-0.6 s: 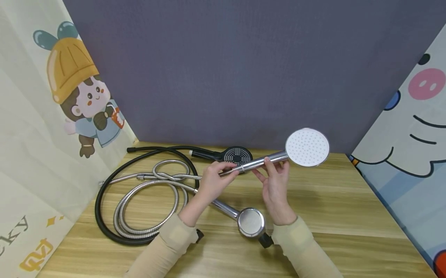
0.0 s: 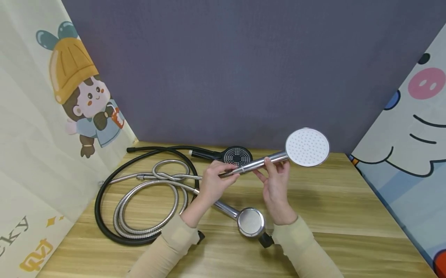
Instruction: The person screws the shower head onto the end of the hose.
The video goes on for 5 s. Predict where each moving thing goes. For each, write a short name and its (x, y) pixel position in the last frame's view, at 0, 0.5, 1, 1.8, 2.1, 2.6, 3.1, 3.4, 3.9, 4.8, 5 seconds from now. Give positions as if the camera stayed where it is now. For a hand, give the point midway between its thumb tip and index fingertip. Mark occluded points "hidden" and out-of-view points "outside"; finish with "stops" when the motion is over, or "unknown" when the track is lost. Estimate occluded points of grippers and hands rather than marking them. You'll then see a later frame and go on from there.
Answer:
chrome shower head with white face: (294, 151) (294, 151) (294, 154) (292, 153) (290, 151) (285, 148) (279, 141) (276, 143) (275, 151) (280, 170) (276, 173)
left hand: (240, 172) (240, 173) (241, 174) (250, 170) (248, 169) (243, 169) (237, 165) (232, 165) (229, 170) (226, 179) (220, 179)
right hand: (274, 156) (273, 157) (273, 158) (274, 157) (271, 157) (267, 156) (276, 158) (290, 158) (306, 155) (306, 169) (304, 171)

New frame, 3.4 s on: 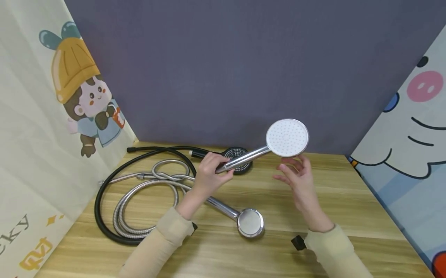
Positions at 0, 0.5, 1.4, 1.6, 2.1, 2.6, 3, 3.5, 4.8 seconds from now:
chrome shower head with white face: (275, 144) (274, 152) (279, 171) (275, 174) (263, 178) (254, 182) (252, 186) stops
silver metal hose: (167, 174) (167, 173) (165, 173) (164, 173) (161, 172) (159, 173) (158, 172) (158, 172) (151, 173)
left hand: (232, 166) (229, 170) (226, 179) (220, 180) (209, 179) (201, 182) (199, 186) (202, 181) (200, 176)
right hand: (290, 159) (306, 156) (306, 170) (303, 172) (289, 179) (279, 183) (274, 187) (273, 188) (276, 180)

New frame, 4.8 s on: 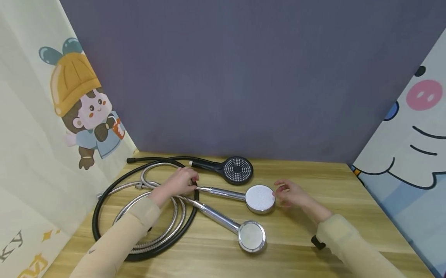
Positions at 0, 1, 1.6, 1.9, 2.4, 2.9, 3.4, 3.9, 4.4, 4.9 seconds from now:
black shower head: (229, 169) (229, 169) (228, 169) (228, 169) (227, 168) (229, 166) (233, 162) (239, 160) (243, 162) (244, 164)
left hand: (199, 185) (200, 160) (200, 165) (200, 167) (199, 168) (199, 166) (202, 162) (206, 160) (212, 161) (221, 159)
right hand: (277, 190) (262, 162) (255, 165) (253, 167) (254, 169) (257, 167) (262, 161) (269, 159) (273, 161) (270, 166)

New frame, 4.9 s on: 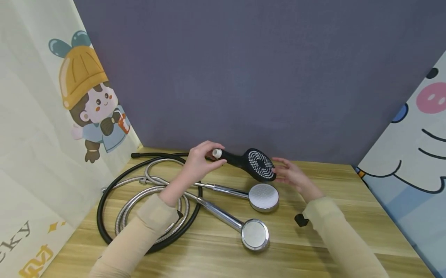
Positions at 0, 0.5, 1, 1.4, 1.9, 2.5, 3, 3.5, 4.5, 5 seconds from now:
black shower head: (252, 162) (255, 159) (259, 152) (262, 152) (267, 152) (270, 145) (271, 144) (273, 146) (279, 149) (287, 150)
left hand: (227, 156) (235, 152) (236, 148) (241, 150) (246, 155) (245, 159) (250, 162) (250, 166) (254, 176) (244, 170)
right hand: (275, 165) (281, 165) (283, 173) (269, 176) (255, 169) (257, 160) (263, 155) (264, 155) (271, 160) (280, 161)

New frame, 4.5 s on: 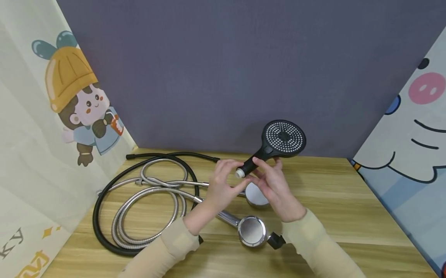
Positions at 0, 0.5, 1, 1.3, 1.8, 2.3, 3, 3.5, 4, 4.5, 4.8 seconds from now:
black shower head: (273, 145) (282, 146) (287, 147) (289, 148) (287, 149) (284, 150) stops
left hand: (249, 174) (238, 168) (225, 159) (220, 153) (215, 153) (217, 161) (215, 167) (212, 173) (211, 173) (211, 166) (211, 162)
right hand: (265, 157) (275, 158) (280, 159) (282, 160) (279, 161) (277, 161) stops

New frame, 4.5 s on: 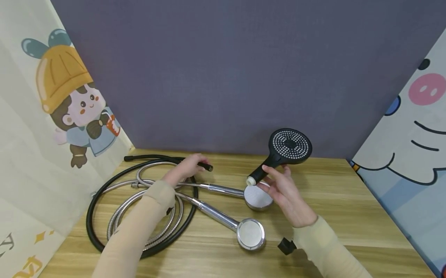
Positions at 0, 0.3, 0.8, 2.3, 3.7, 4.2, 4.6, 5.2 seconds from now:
black shower head: (280, 153) (280, 152) (279, 150) (287, 130) (288, 132) (287, 130) (287, 132) (289, 134)
black hose: (89, 220) (89, 220) (89, 220) (88, 228) stops
left hand: (209, 168) (209, 164) (214, 157) (231, 156) (236, 152) stops
right hand: (274, 165) (274, 164) (272, 160) (272, 141) stops

